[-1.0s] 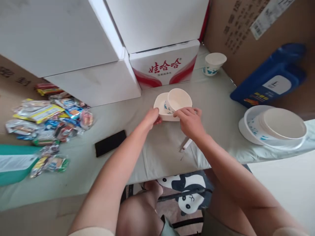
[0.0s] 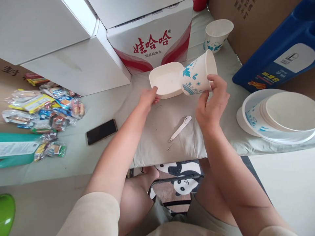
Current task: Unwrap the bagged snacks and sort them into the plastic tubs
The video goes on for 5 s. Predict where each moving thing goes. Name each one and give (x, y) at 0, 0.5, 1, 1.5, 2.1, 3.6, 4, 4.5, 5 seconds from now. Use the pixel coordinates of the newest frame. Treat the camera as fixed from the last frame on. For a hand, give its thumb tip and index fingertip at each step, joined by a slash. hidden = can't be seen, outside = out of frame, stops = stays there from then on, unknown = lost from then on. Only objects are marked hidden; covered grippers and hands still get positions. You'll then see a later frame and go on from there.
paper cup with blue print: (199, 74) (150, 106) (139, 95) stops
white utility knife: (181, 128) (181, 128) (181, 128) (181, 128) (181, 128) (145, 141) (144, 142) (186, 119) (191, 127)
clear plastic wrap: (60, 123) (60, 123) (60, 123) (65, 124) (121, 136) (136, 132) (126, 131) (131, 130) (169, 135)
brown cookie packet: (60, 123) (60, 123) (60, 123) (66, 125) (121, 136) (135, 129) (121, 127) (128, 127) (163, 131)
white and blue biscuit packet: hidden hidden hidden hidden hidden hidden (149, 136) (142, 128) (142, 128)
left hand: (155, 91)/(157, 93) (112, 125)/(110, 125) (69, 148)/(68, 144) (68, 153)/(62, 155) (116, 145)/(112, 130) (130, 129)/(126, 125) (125, 132)/(115, 130) (118, 131)/(115, 116) (161, 131)/(164, 119)
right hand: (207, 95)/(203, 79) (152, 116)/(147, 115) (82, 130)/(74, 120) (73, 126)/(60, 121) (129, 143)/(125, 123) (140, 146)/(144, 146) (139, 148)/(142, 151) (186, 126)/(185, 123) (181, 130)/(180, 132)

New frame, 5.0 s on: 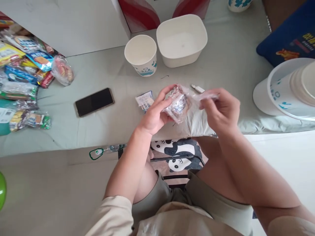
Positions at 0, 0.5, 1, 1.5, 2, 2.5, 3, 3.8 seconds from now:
clear plastic wrap: (181, 104) (182, 75) (158, 81) (137, 92) (162, 87) (175, 105) (175, 95) (180, 92)
brown cookie packet: (174, 100) (179, 91) (152, 93) (135, 94) (159, 104) (155, 93) (162, 93) (173, 93)
white and blue biscuit packet: (178, 105) (180, 100) (166, 102) (152, 94) (153, 96) (154, 99) (166, 104) (172, 106)
left hand: (173, 97)/(176, 86) (174, 106)/(171, 90) (154, 89)/(158, 87) (131, 84)/(142, 78) (168, 94)/(162, 84) (146, 88)/(158, 87) (169, 105)/(165, 91) (171, 103)/(169, 84)
right hand: (200, 96)/(196, 100) (193, 101)/(196, 91) (175, 108)/(176, 100) (178, 122)/(176, 125) (177, 106)/(180, 109) (204, 91)/(208, 87) (186, 107)/(184, 82) (174, 106)/(177, 102)

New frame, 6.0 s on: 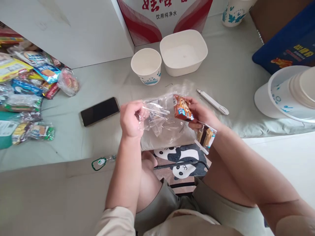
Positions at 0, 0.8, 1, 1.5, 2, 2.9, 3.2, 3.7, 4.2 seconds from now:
clear plastic wrap: (165, 117) (161, 114) (159, 114) (147, 115) (134, 109) (176, 111) (168, 121) (154, 119) (149, 117)
brown cookie packet: (183, 108) (177, 108) (183, 100) (193, 34) (185, 48) stops
white and blue biscuit packet: (206, 137) (197, 140) (202, 138) (214, 59) (180, 59) stops
left hand: (141, 99)/(138, 119) (145, 95)/(147, 106) (136, 92)/(140, 101) (116, 91)/(125, 101) (108, 95)/(120, 104) (116, 104)/(124, 112) (144, 112)/(141, 112) (112, 106)/(112, 108) (111, 102)/(109, 104)
right hand: (184, 106)/(180, 100) (180, 110)/(187, 104) (186, 104)/(193, 100) (195, 32)/(202, 27) (182, 21)/(180, 21) (203, 89)/(200, 102) (190, 94)/(191, 105) (190, 97)/(195, 104) (184, 114)/(183, 106)

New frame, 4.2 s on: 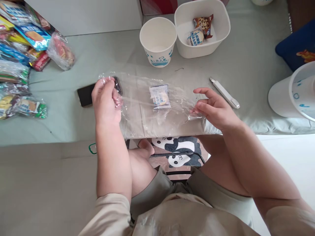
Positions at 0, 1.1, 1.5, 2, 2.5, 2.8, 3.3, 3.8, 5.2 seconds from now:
clear plastic wrap: (155, 102) (163, 113) (164, 109) (177, 107) (170, 111) (164, 108) (168, 103) (182, 101) (192, 96)
left hand: (113, 80)/(111, 82) (130, 108)/(123, 96) (129, 107)/(128, 105) (128, 87)/(121, 87) (135, 87)/(130, 94) (137, 93)/(133, 96) (137, 85)/(129, 93) (147, 108)/(143, 109) (170, 117)/(172, 104)
right hand: (196, 101)/(194, 93) (201, 102)/(201, 96) (199, 102)/(199, 95) (237, 86)/(239, 85) (198, 97)/(205, 85) (194, 102)/(201, 85) (202, 92)/(214, 77) (209, 93)/(193, 97) (199, 119)/(216, 91)

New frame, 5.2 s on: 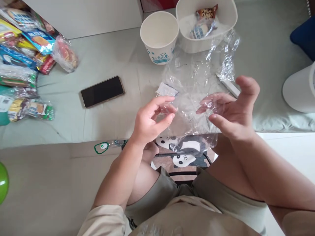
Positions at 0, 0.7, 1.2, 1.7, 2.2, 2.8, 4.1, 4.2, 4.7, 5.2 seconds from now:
clear plastic wrap: (197, 92) (179, 98) (184, 111) (189, 101) (187, 110) (190, 97) (184, 101) (182, 101) (178, 98) (188, 113)
left hand: (174, 115)/(176, 101) (165, 110)/(173, 111) (163, 100)/(159, 91) (178, 107)/(170, 99) (179, 111)/(173, 107) (176, 116)/(158, 81) (167, 97)/(163, 99) (160, 93)/(161, 97) (169, 110)/(157, 92) (172, 122)/(168, 95)
right hand: (205, 117)/(224, 85) (197, 109)/(193, 108) (208, 97)/(205, 92) (191, 105)/(197, 108) (194, 111)/(195, 112) (200, 99)/(199, 87) (194, 105)/(201, 83) (191, 108)/(200, 84) (202, 104)/(210, 78) (195, 119)/(203, 120)

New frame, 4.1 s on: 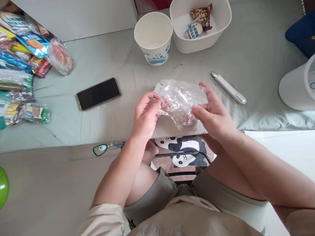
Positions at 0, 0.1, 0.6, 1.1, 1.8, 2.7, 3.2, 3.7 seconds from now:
clear plastic wrap: (180, 102) (178, 102) (174, 99) (183, 114) (180, 102) (178, 110) (183, 88) (177, 114)
left hand: (162, 98)/(158, 101) (154, 95)/(157, 99) (164, 112)/(152, 93) (168, 123)/(163, 97) (168, 106)/(153, 87) (168, 112)/(164, 111) (176, 108)/(161, 106) (178, 111)/(174, 113)
right hand: (190, 106)/(197, 84) (187, 109)/(196, 84) (198, 105)/(206, 78) (190, 120)/(199, 121) (191, 110)/(204, 73) (183, 113)/(188, 111) (189, 103)/(184, 99) (177, 119)/(177, 111)

